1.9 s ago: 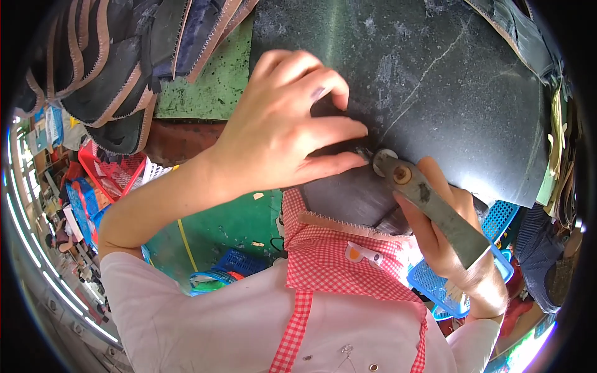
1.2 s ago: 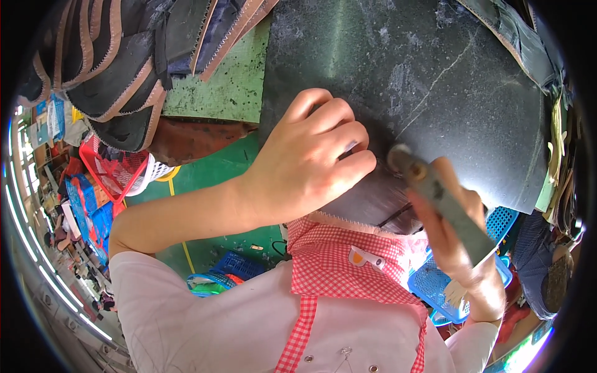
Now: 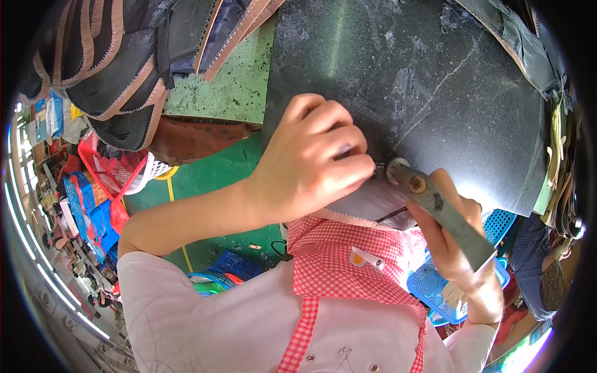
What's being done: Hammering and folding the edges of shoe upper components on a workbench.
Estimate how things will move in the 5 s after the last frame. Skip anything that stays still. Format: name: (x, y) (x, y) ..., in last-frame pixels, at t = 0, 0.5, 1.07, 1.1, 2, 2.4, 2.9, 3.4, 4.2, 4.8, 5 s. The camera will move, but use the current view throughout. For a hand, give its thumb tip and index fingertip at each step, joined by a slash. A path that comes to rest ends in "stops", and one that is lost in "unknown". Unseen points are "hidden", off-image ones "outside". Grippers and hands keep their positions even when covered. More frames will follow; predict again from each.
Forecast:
steel hammer with wooden handle: (441, 211) (424, 200) hidden hidden (547, 191) (527, 167) (490, 226) (503, 218) (512, 203) (519, 183) (502, 195)
black shoe upper with tan trim: (378, 199) (377, 202) outside outside outside outside stops
black shoe upper with tan trim: (515, 42) (515, 42) (515, 42) (506, 22) (470, 211) (446, 184) (415, 184) (405, 189) (399, 197) stops
left hand: (354, 174)/(359, 169) (348, 177)/(360, 159) (176, 2)/outside (183, 6)/outside outside (454, 71)/outside (413, 153)/(454, 126) (460, 149)/(472, 143) (450, 152)/(461, 148) (439, 164)/(455, 154) (439, 167)/(456, 161)
right hand: (417, 200)/(423, 195) (404, 201)/(412, 181) unknown

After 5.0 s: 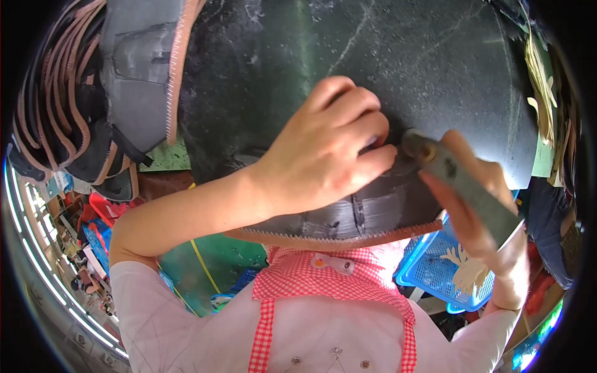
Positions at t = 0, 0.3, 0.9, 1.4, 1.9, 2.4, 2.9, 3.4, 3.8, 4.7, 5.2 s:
steel hammer with wooden handle: (462, 180) (465, 159) (448, 165) (403, 195) (407, 177) (377, 197) (331, 191) (309, 194) (300, 187) (427, 205) (407, 211)
black shoe upper with tan trim: (340, 207) (340, 204) (335, 204) (333, 206) (336, 202) (330, 203) (322, 204) (325, 202) (320, 205) (378, 213) (369, 213)
left hand: (371, 166)/(386, 155) (361, 163)/(376, 151) (336, 160)/(352, 151) (327, 162)/(333, 153) (316, 164)/(323, 152) (312, 164)/(318, 152) (296, 162)/(298, 154) (291, 169)/(290, 158) (280, 168)/(281, 158) (350, 170)/(364, 166) (334, 163)/(343, 155)
right hand: (435, 176)/(432, 148) (427, 169)/(431, 159) (406, 184)/(412, 167) (387, 186)/(389, 176) (394, 182)/(389, 156) (380, 191)/(367, 159) (355, 181)/(351, 162) (342, 180)/(341, 161) (332, 177)/(330, 162) (418, 191)/(417, 168) (390, 198)/(395, 183)

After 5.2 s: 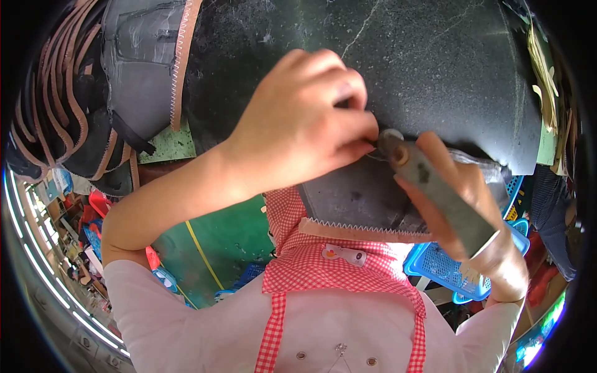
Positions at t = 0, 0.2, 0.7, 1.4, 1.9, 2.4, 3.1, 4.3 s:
steel hammer with wooden handle: (435, 186) (450, 172) (420, 180) (418, 177) (439, 158) (529, 105) (535, 110) (535, 110)
black shoe upper with tan trim: (387, 196) (389, 193) (380, 195) (384, 201) (388, 185) (167, 15) (141, 30) (141, 30)
left hand: (349, 146)/(359, 136) (344, 146)/(353, 135) (331, 140)/(340, 123) (338, 164)/(351, 151) (347, 154)/(343, 122) (115, 89)/(106, 71) outside (450, 16)/outside
right hand: (409, 179)/(413, 164) (408, 169)/(413, 159) (399, 174)/(400, 163) (400, 165)/(402, 152) (401, 140)/(407, 124) (503, 100)/(514, 94) unknown

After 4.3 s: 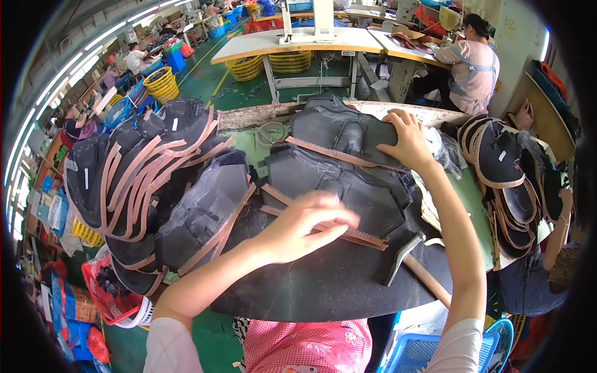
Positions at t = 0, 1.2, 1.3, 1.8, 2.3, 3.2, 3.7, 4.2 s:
steel hammer with wooden handle: (409, 260) (409, 260) (409, 260) (407, 256) (413, 288) (385, 288) (369, 291) (352, 306)
black shoe upper with tan trim: hidden (306, 288) (300, 310) (301, 318) (304, 324) (297, 322) (296, 325) (294, 328)
small stack of black shoe uppers: (347, 135) (354, 125) (354, 125) (354, 125) (354, 125) hidden hidden hidden
left hand: (341, 235)/(351, 221) (293, 282)/(290, 267) (288, 296)/(288, 288) (342, 299)/(345, 287) (346, 301)/(347, 292) (335, 295)/(339, 293) (329, 301)/(333, 295) (320, 301)/(326, 296)
right hand: (380, 147)/(386, 122) (350, 267)/(347, 266) (352, 280)/(348, 275) (392, 276)/(394, 272) (395, 298)/(400, 290) (373, 304)/(377, 297) (365, 307)/(367, 298) (355, 316)/(355, 306)

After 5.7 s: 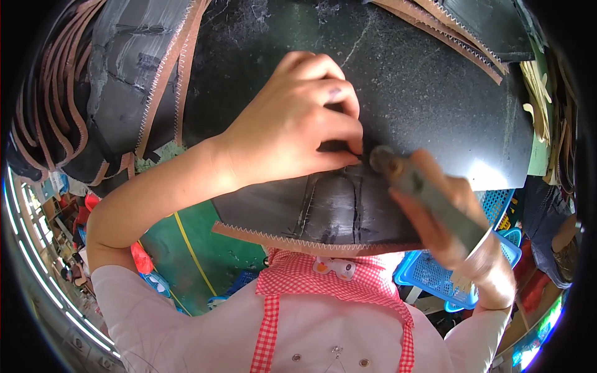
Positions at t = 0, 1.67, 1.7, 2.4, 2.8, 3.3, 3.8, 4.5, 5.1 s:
steel hammer with wooden handle: (429, 194) (382, 204) (389, 188) (360, 205) (449, 195) (429, 211) (428, 202) (406, 193) (404, 192)
black shoe upper with tan trim: (328, 207) (317, 214) (317, 215) (312, 217) (376, 212) (365, 215) (355, 215) (336, 205) (336, 211)
left hand: (343, 161)/(348, 154) (299, 164)/(306, 156) (298, 165)/(305, 158) (285, 175)/(286, 166) (373, 158)/(385, 143) (349, 171)/(358, 162) (330, 173)/(341, 162) (313, 164)/(318, 142) (314, 173)/(316, 167)
right hand: (397, 197)/(399, 180) (362, 200)/(360, 185) (362, 196)/(361, 180) (342, 196)/(343, 179) (427, 195)/(434, 179) (410, 202)/(409, 192) (388, 205)/(397, 188) (370, 197)/(373, 184) (374, 194)/(382, 179)

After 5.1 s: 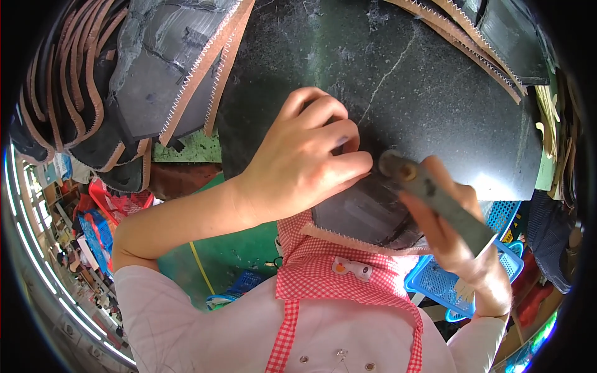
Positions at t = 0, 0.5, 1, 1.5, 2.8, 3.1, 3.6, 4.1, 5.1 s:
steel hammer with wooden handle: (436, 196) (430, 192) hidden (510, 15) (474, 216) (491, 186) (469, 196) (472, 187) (462, 190)
black shoe upper with tan trim: (368, 213) (365, 215) outside (140, 25) stops
black shoe upper with tan trim: (499, 35) (499, 35) (499, 35) (492, 8) (356, 207) (356, 209) (358, 216) (355, 218) (349, 226)
left hand: (349, 174)/(353, 168) (354, 186)/(353, 157) (102, 78)/(88, 73) unknown
right hand: (409, 197)/(416, 183) (400, 197)/(402, 182) (546, 73)/(546, 67) (496, 37)/(512, 30) (450, 219)/(456, 205) (464, 189)/(470, 172) (449, 189)/(449, 174) (444, 188)/(449, 176) (433, 197)/(435, 180)

